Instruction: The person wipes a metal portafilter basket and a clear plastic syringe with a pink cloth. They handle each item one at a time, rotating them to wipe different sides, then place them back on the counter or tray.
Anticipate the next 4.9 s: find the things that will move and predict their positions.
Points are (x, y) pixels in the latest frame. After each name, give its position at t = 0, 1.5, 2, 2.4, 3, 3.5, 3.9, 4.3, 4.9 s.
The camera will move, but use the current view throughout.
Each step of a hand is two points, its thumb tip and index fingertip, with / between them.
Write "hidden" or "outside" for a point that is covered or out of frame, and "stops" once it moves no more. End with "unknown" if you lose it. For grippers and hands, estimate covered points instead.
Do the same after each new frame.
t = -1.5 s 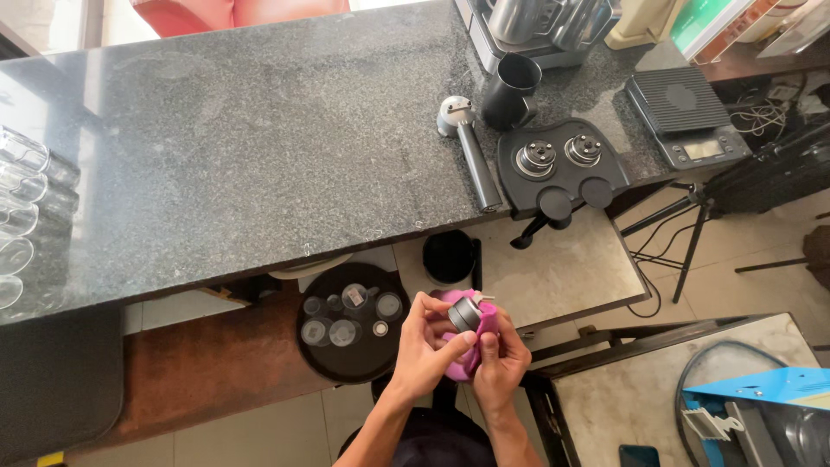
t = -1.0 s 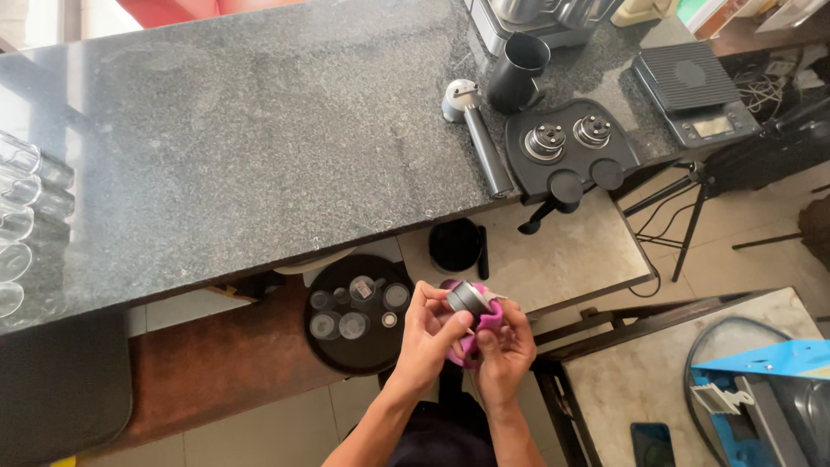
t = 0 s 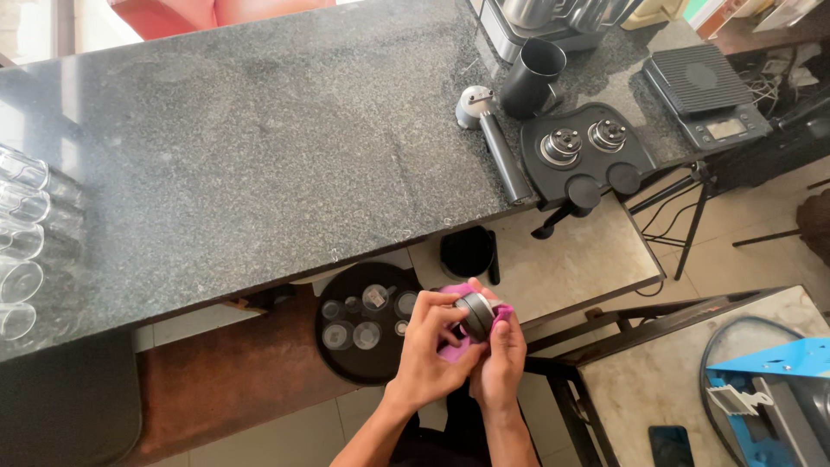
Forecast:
round black and silver coffee tool: (476, 315) (432, 326) (451, 331) (463, 328) (456, 332) (457, 342) (457, 347) (451, 342) (456, 348)
pink cloth: (466, 330) (446, 356) (454, 340) (466, 345) (459, 354) (463, 340) (464, 345) (460, 356) (463, 353)
left hand: (481, 345)/(465, 310) (441, 350)/(422, 315) (458, 359)/(433, 327) (464, 361)/(454, 326) (466, 354)/(455, 309) (465, 366)/(453, 321) (465, 371)/(460, 332) (462, 354)/(452, 322) (462, 377)/(459, 322)
right hand: (506, 320)/(483, 290) (486, 353)/(447, 296) (461, 342)/(467, 299) (483, 330)/(464, 309) (488, 325)/(464, 303) (487, 320)/(465, 297) (484, 317)/(467, 304) (483, 321)/(464, 317) (489, 324)/(470, 315)

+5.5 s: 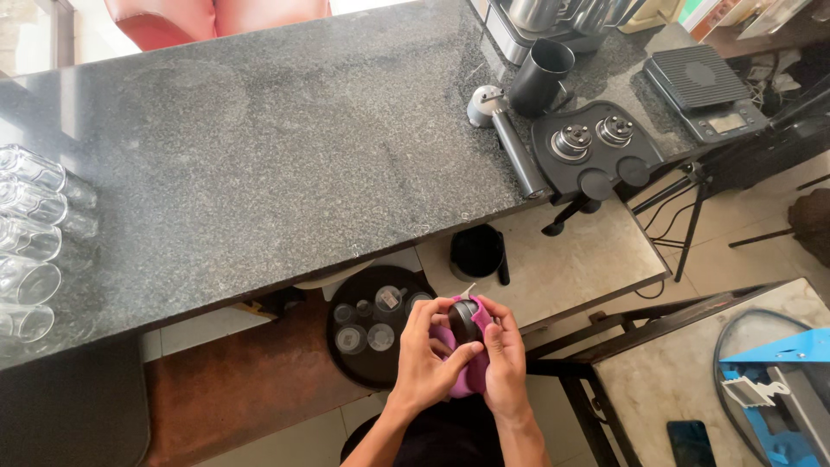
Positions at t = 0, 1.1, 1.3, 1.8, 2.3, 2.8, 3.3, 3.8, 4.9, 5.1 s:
round black and silver coffee tool: (466, 323) (450, 324) (447, 326) (449, 323) (452, 324) (456, 310) (528, 268) (550, 254) (573, 234) (592, 230)
pink cloth: (469, 353) (465, 350) (464, 352) (466, 352) (467, 353) (469, 341) (533, 287) (572, 278) (551, 283) (553, 286)
left hand: (481, 346)/(455, 301) (436, 329)/(459, 319) (426, 325)/(456, 321) (441, 333)/(454, 312) (445, 333)/(454, 314) (452, 318)/(458, 302) (529, 288)/(506, 276) (558, 274)/(521, 253) (577, 257)/(543, 224) (594, 254)/(563, 217)
right hand: (494, 322)/(477, 300) (472, 350)/(471, 322) (472, 348)/(472, 332) (481, 348)/(475, 310) (482, 348)/(479, 322) (482, 334)/(477, 300) (554, 290)/(535, 252) (566, 275)/(564, 271) (600, 268)/(598, 269) (585, 267)/(585, 267)

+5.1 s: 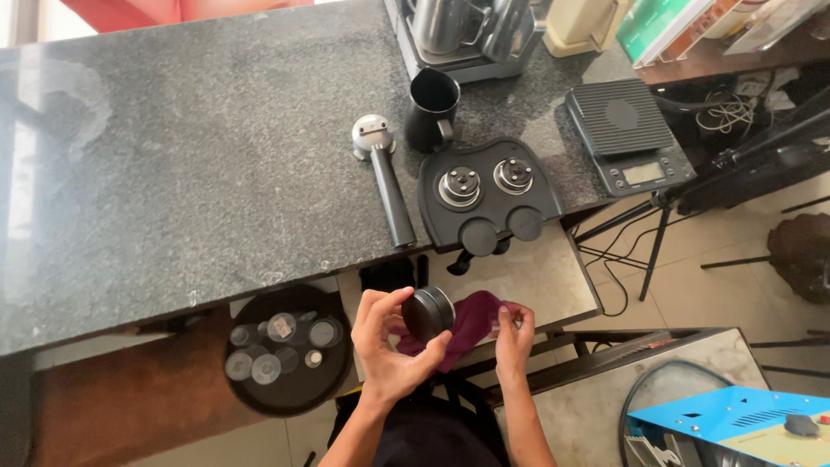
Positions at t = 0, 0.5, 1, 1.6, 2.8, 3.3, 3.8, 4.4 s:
round black and silver coffee tool: (428, 313) (530, 303) (575, 267) (629, 167) (623, 115) (622, 114) (631, 104) (631, 104)
left hand: (443, 332)/(411, 287) (534, 326)/(538, 276) (579, 285)/(587, 245) (600, 307)/(595, 282) unknown
right hand: (505, 309)/(506, 308) (520, 332)/(559, 288) (536, 296)/(578, 260) (596, 186)/(646, 162) (596, 133)/(633, 123) (596, 131)/(631, 121) (636, 171)/(658, 176) (587, 272)/(610, 279)

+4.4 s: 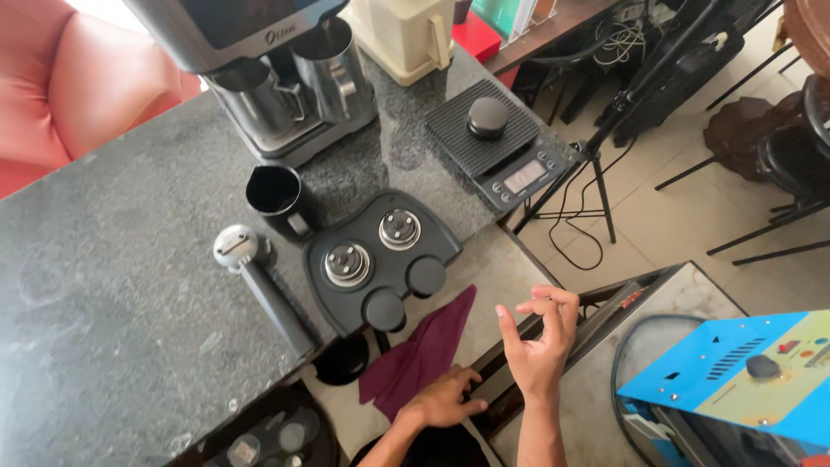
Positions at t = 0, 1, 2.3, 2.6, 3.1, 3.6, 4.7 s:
pink cloth: (421, 355) (421, 355) (422, 350) (422, 350) (408, 363) (409, 406) outside
left hand: (483, 407)/(478, 379) (413, 433)/(408, 413) outside outside outside outside outside
right hand: (499, 308)/(521, 311) (395, 418)/(412, 427) (391, 382)/(409, 367) (384, 366)/(419, 361) (391, 390)/(403, 379) (383, 450)/(391, 438) outside

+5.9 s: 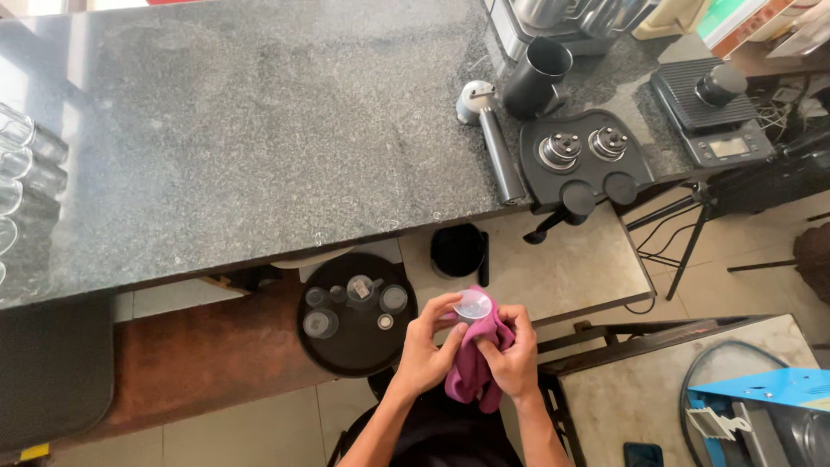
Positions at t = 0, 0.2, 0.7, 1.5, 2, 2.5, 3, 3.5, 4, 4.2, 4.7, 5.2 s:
pink cloth: (477, 355) (485, 337) (499, 342) (516, 348) (528, 328) (517, 354) (507, 358) (492, 329) (474, 316) (478, 318) (505, 314) (511, 317)
clear plastic syringe-like cylinder: (464, 310) (475, 317) (493, 328) (523, 336) (532, 333) (534, 330) (524, 331) (502, 306) (480, 276) (483, 277) (514, 277) (519, 294)
left hand: (466, 325)/(461, 293) (472, 331)/(470, 289) (485, 338)/(479, 312) (504, 343)/(508, 309) (516, 347)/(519, 310) (512, 343)/(512, 315) (504, 335)/(503, 317) (488, 319)/(488, 296) (463, 288)/(468, 274) (473, 290)/(469, 273) (496, 310)/(499, 277) (490, 332)/(505, 288)
right hand: (474, 332)/(494, 317) (485, 327)/(504, 315) (496, 338)/(515, 325) (528, 321)/(551, 314) (534, 325)/(550, 306) (521, 347)/(533, 325) (515, 338)/(527, 317) (503, 314)/(514, 301) (468, 312)/(484, 293) (475, 312)/(490, 294) (515, 303)/(531, 300) (517, 315)/(536, 311)

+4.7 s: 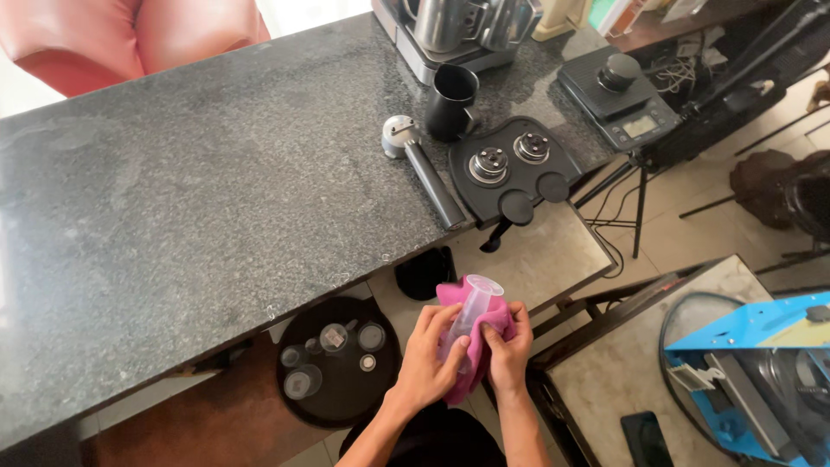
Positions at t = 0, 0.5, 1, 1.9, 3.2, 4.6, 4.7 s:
pink cloth: (477, 335) (483, 337) (456, 349) (438, 339) (419, 364) (413, 395) (415, 394)
clear plastic syringe-like cylinder: (469, 315) (478, 328) (455, 320) (426, 339) (420, 358) (396, 363) (413, 361)
left hand: (465, 341)/(460, 307) (464, 361)/(469, 315) (436, 337)/(437, 318) (417, 363)/(408, 340) (400, 379)/(387, 343) (404, 361)/(401, 350) (416, 366)/(419, 352)
right hand: (483, 322)/(498, 315) (488, 334)/(505, 325) (458, 344)/(473, 329) (455, 335)/(467, 314) (427, 362)/(441, 331) (393, 385)/(415, 348) (402, 376)/(425, 346)

